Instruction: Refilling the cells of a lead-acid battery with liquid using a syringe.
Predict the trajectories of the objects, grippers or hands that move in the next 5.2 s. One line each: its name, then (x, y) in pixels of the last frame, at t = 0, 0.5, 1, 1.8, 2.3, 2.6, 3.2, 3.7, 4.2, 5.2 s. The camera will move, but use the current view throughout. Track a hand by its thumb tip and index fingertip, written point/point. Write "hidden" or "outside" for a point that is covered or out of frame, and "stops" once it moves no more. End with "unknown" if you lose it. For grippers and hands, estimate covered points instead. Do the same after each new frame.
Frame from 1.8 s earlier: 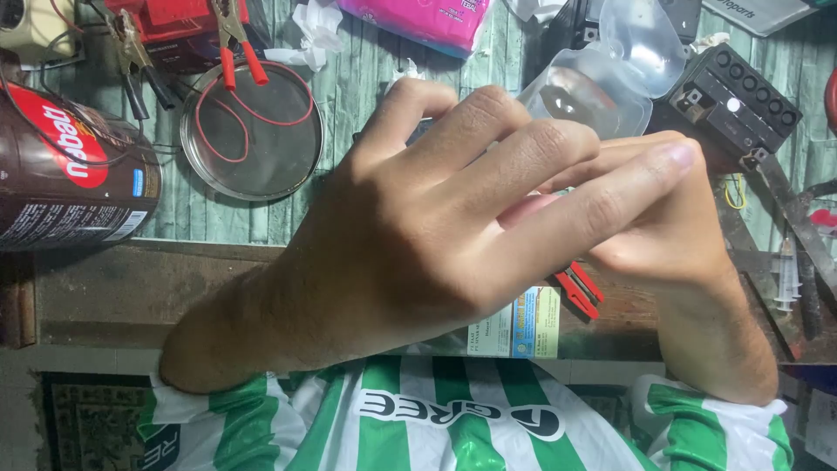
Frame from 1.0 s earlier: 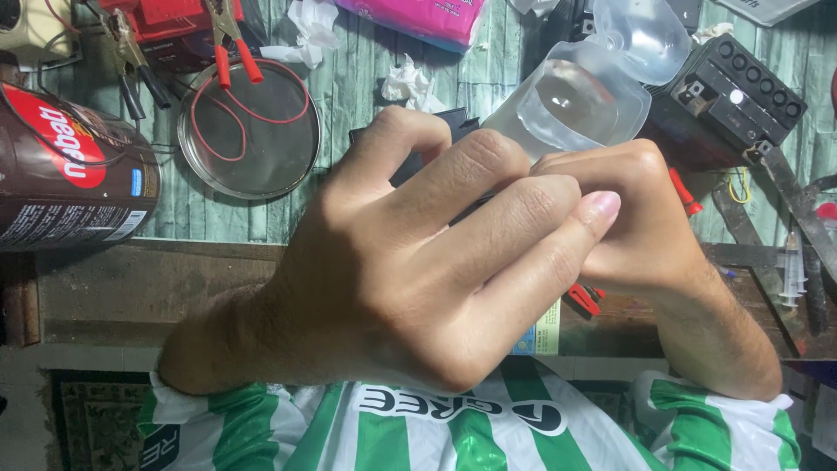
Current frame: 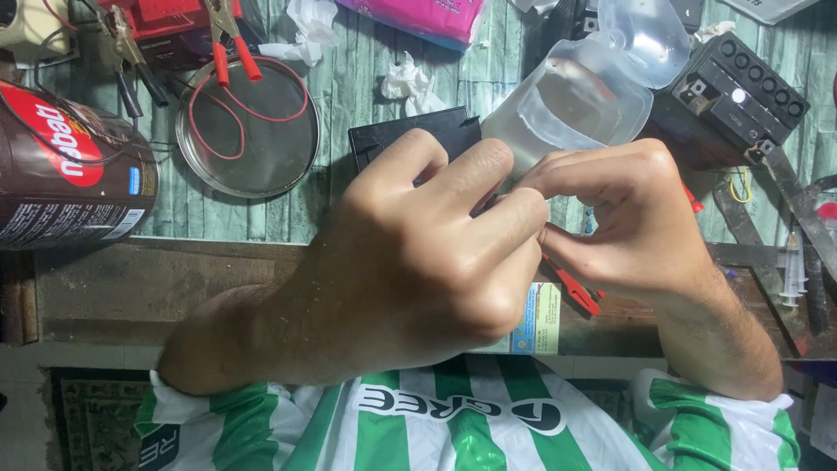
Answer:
thin clear syringe with white plunger: hidden hidden hidden hidden hidden hidden hidden (594, 240) (566, 231) (530, 218)
left hand: (498, 188)/(465, 274) (546, 182)/(506, 257) (542, 173)/(502, 259) (544, 188)/(498, 263) (542, 201)/(497, 268) (539, 201)/(499, 269) (538, 198)/(501, 263) (590, 237)/(612, 239) (568, 220)/(550, 239) (535, 228)/(583, 218)
right hand: (515, 208)/(522, 224) (543, 240)/(551, 227) (541, 219)/(553, 224) (560, 218)/(553, 222) (557, 222)/(543, 225) (552, 220)/(544, 225) (541, 216)/(545, 227) (523, 271)/(559, 257) (521, 242)/(544, 239) (535, 208)/(522, 217)

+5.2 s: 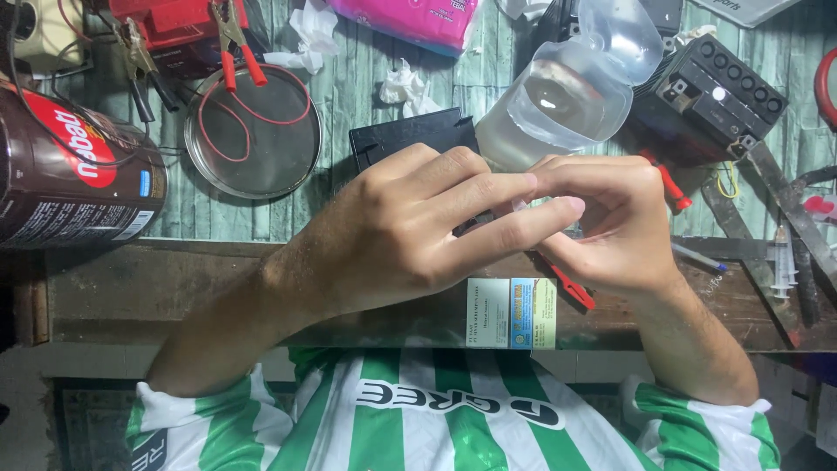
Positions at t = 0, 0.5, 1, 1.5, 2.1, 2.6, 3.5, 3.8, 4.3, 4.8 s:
thin clear syringe with white plunger: (521, 207) (517, 206) (514, 205) (503, 208) (504, 210) (502, 208) hidden hidden hidden hidden
left hand: (524, 213)/(567, 201) (525, 198)/(557, 194) (527, 209)/(546, 201) (506, 213)/(534, 209) (505, 222)/(537, 211) (503, 211)/(533, 195) (481, 230)/(528, 204) (492, 214)/(520, 207) (489, 225)/(519, 211) (491, 211)/(513, 207)
right hand: (526, 200)/(514, 208) (510, 204)/(520, 210) (513, 204)/(513, 212) (503, 205)/(502, 216) (512, 203)/(503, 219) (510, 204)/(511, 210) (504, 203)/(515, 219) (499, 210)/(512, 215) (496, 212)/(506, 215) (496, 219)/(506, 216)

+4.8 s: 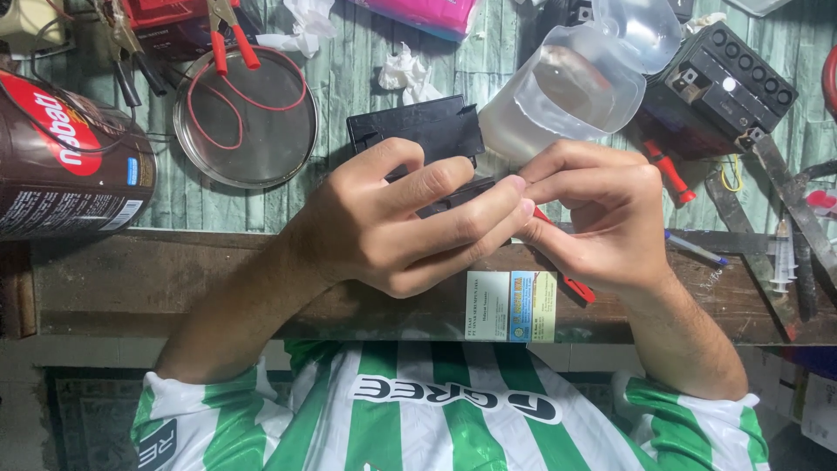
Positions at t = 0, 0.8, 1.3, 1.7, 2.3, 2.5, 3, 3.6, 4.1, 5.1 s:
thin clear syringe with white plunger: hidden hidden hidden hidden hidden hidden hidden hidden (539, 237) (547, 216)
left hand: (499, 206)/(522, 203) (579, 219)/(583, 213) (581, 201)/(568, 192) (571, 172)/(566, 192) (576, 175)/(562, 206) (571, 190)/(571, 211) (583, 204)/(590, 215) (593, 284)/(622, 253) (594, 249)/(643, 259) (586, 173)/(719, 221)
right hand: (502, 214)/(511, 211) (545, 222)/(557, 209) (539, 218)/(549, 211) (542, 210)/(549, 201) (543, 208)/(574, 231) (545, 216)/(567, 230) (539, 229)/(584, 241) (589, 302)/(549, 223) (521, 234)/(563, 240) (597, 129)/(606, 87)

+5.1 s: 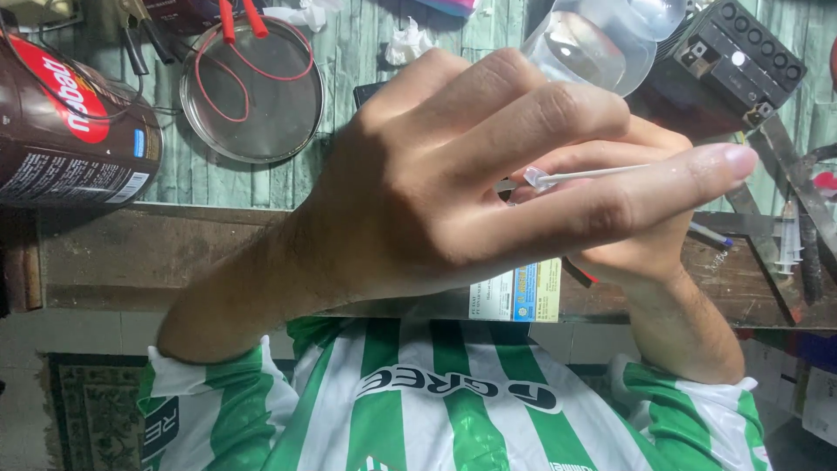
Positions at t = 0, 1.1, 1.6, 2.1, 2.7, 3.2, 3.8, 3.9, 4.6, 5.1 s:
thin clear syringe with white plunger: (556, 178) (509, 179) (517, 181) (559, 195) (609, 212) (611, 218) hidden hidden hidden hidden
left hand: (601, 110)/(734, 153) (537, 163)/(578, 152) (542, 184)/(579, 170) (578, 182)/(620, 173) (601, 209)/(639, 173) (612, 199)/(645, 185) (651, 224)/(721, 201) (673, 216)/(741, 197) (681, 252)/(740, 226) (646, 251)/(707, 220)
right hand: (605, 99)/(616, 52) (511, 166)/(516, 185) (528, 176)/(526, 182) (557, 189)/(558, 193) (553, 185)/(551, 188) (552, 182)/(553, 188) (569, 196)/(549, 187) (565, 195)/(560, 192) (566, 202)/(563, 187) (565, 201)/(557, 194)

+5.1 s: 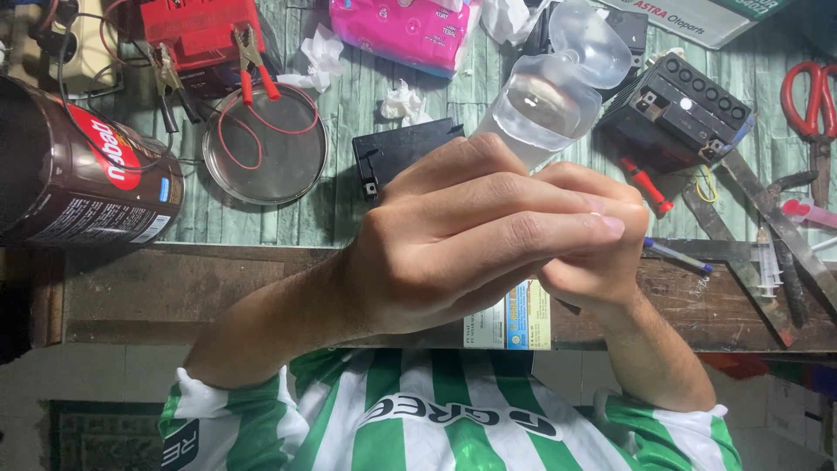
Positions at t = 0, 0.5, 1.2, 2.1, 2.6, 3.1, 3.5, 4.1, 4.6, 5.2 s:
left hand: (567, 245)/(610, 220) (553, 231)/(580, 216) (541, 250)/(581, 225) (498, 238)/(517, 226) (477, 230)/(492, 227) (517, 238)/(527, 207) (521, 225)/(528, 202) (518, 222)/(524, 200) (520, 222)/(527, 198) (507, 231)/(524, 218)
right hand: (534, 223)/(527, 218) (522, 219)/(509, 212) (516, 234)/(508, 216) (492, 221)/(485, 229) (487, 220)/(473, 220) (508, 234)/(511, 217) (503, 225)/(510, 209) (506, 218)/(510, 210) (506, 218)/(509, 213) (503, 216)/(501, 219)

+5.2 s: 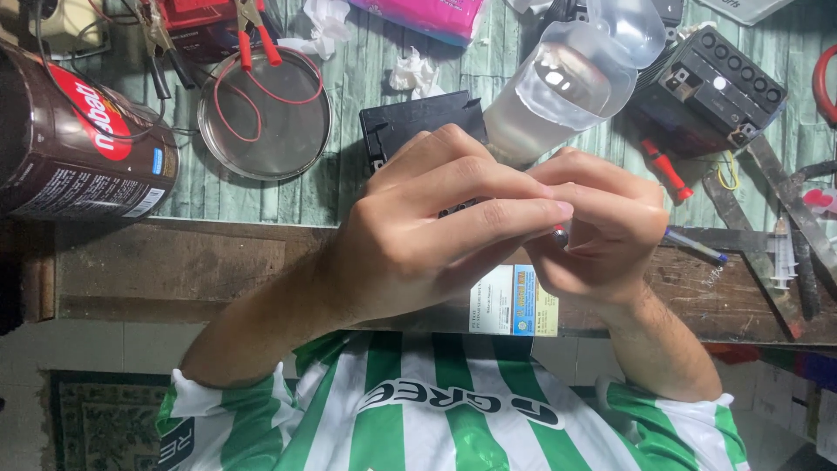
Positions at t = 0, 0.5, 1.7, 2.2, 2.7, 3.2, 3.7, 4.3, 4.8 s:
thin clear syringe with white plunger: (560, 232) hidden (655, 186) (719, 117) (652, 118) (655, 121) (668, 132) (723, 213) (599, 194)
left hand: (540, 223)/(559, 209) (519, 206)/(545, 202) (581, 206)/(597, 165) (674, 97)/(676, 84) (631, 112)/(643, 104) (634, 100)/(631, 105) (636, 109)/(627, 111) (692, 161)/(676, 192) (562, 206)/(558, 202)
right hand: (526, 202)/(523, 206) (516, 194)/(509, 197) (646, 182)/(666, 167) (746, 124)/(797, 131) (654, 128)/(689, 120) (688, 122)/(688, 139) (764, 162)/(756, 201) outside (710, 146)/(748, 152)

